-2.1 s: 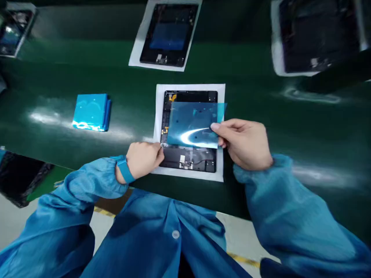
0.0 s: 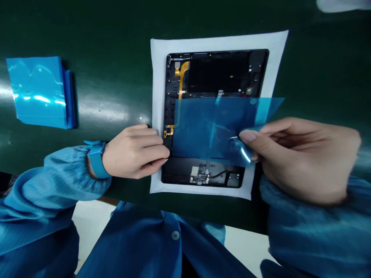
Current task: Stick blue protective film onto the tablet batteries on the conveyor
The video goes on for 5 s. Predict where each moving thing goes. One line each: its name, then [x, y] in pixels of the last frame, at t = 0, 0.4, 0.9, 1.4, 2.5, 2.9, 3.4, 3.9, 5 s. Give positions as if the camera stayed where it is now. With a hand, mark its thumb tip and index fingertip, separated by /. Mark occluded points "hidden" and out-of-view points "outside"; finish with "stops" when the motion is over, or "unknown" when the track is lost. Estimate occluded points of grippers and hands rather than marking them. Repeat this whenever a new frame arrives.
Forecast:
blue protective film: [219, 130] [219, 129] [216, 129] [214, 128] [212, 129] [218, 127] [204, 126] stops
left hand: [167, 156]/[164, 157] [167, 157]/[164, 157] [166, 157]/[163, 157] [166, 157]/[164, 156] [167, 146]/[169, 136] [200, 130]/[210, 124] [174, 129]/[178, 67] [166, 143]/[165, 73] [166, 139]/[165, 71]
right hand: [235, 134]/[247, 133] [235, 135]/[247, 133] [234, 133]/[244, 133] [235, 133]/[243, 133] [244, 126]/[250, 118] [299, 113]/[267, 122] [207, 146]/[202, 130] [178, 169]/[174, 137] [236, 190]/[225, 155]

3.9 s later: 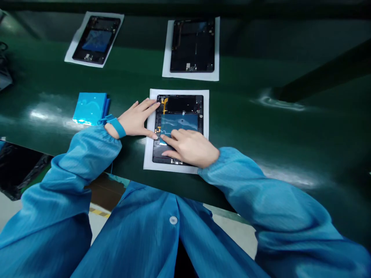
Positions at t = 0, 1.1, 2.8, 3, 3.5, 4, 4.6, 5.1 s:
open black tablet on white sheet: [179, 128] [179, 128] [224, 45] [218, 39] [193, 29] stops
open black tablet on white sheet: [193, 46] [193, 46] [151, 50] [151, 50] [142, 67] [153, 127] [174, 132] [180, 129]
blue protective film: [180, 126] [180, 126] [222, 42] [218, 39] [193, 29] stops
blue protective film: hidden hidden hidden hidden hidden hidden [91, 112] [136, 127]
left hand: [158, 137]/[160, 103] [158, 135]/[160, 102] [136, 62]/[128, 61] [134, 58]/[127, 58] [117, 67]/[115, 70] [107, 116]/[101, 115] [100, 111]/[98, 113] [136, 141]/[133, 144]
right hand: [164, 151]/[163, 135] [197, 163]/[194, 147] [250, 55]/[246, 62] [229, 70]/[231, 64] [178, 98]/[168, 107] [168, 131]/[169, 135] [194, 139]/[199, 137] [130, 156]/[138, 128]

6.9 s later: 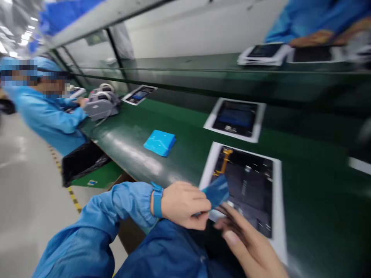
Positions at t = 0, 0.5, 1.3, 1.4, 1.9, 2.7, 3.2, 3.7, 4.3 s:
blue protective film: [214, 192] [254, 198] [269, 182] [265, 182] [263, 185] [262, 184] [261, 184] [258, 182] [251, 180]
left hand: [206, 211]/[199, 209] [240, 194]/[243, 185] [230, 176]/[228, 170] [223, 187]/[219, 183] [225, 193]/[216, 186] [225, 193]/[216, 186] [223, 193]/[218, 184] [222, 193]/[219, 184] [222, 191]/[221, 183]

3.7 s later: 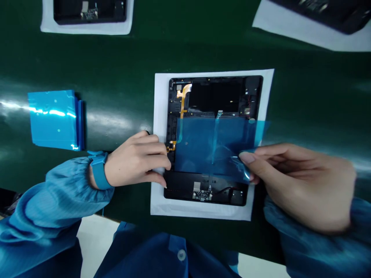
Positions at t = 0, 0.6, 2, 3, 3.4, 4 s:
blue protective film: [217, 147] [208, 147] stops
left hand: [171, 186]/[167, 168] [170, 185]/[169, 167] [173, 138]/[173, 94] [175, 140]/[171, 93] [172, 135]/[167, 92] [191, 75]/[189, 60]
right hand: [237, 155]/[245, 154] [243, 153]/[264, 144] [192, 170]/[185, 139] [197, 192]/[190, 154] [230, 186]/[223, 150] [228, 193]/[220, 160]

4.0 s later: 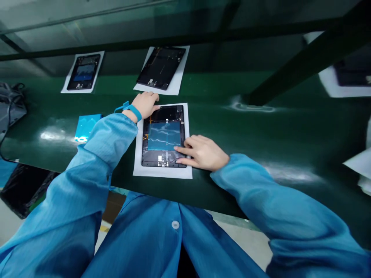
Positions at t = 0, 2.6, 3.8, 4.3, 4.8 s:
open black tablet on white sheet: [162, 68] [132, 121] [163, 140] stops
blue protective film: hidden hidden [116, 143] [111, 115] [87, 117]
pale blue backing sheet: hidden hidden [123, 141] [164, 120] [102, 199]
right hand: [177, 159]/[175, 145] [153, 116]/[150, 127] [110, 171]/[118, 154] [168, 141]/[171, 141] [102, 192]/[108, 199]

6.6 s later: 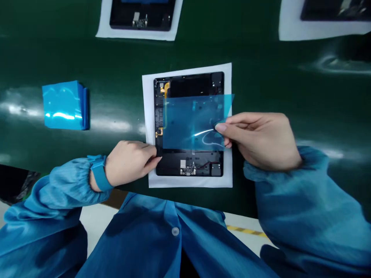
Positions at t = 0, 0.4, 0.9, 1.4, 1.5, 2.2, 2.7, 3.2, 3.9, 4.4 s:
blue protective film: [196, 122] [199, 128] [201, 130] [200, 129] [200, 130] [198, 130] [194, 130] [192, 129] [196, 129] [196, 129]
left hand: [159, 156]/[149, 158] [162, 166]/[157, 161] [160, 165]/[157, 157] [160, 165]/[157, 157] [160, 165]/[157, 157] [161, 165]/[157, 156] [160, 165]/[156, 156] [160, 168]/[159, 154] [192, 130]/[209, 125] [155, 145]/[154, 99]
right hand: [214, 127]/[218, 125] [212, 130]/[217, 130] [212, 132]/[220, 132] [211, 131]/[218, 132] [212, 131]/[218, 132] [210, 132]/[217, 133] [209, 132]/[215, 132] [207, 133]/[216, 129] [233, 107]/[233, 117] [166, 142]/[165, 117]

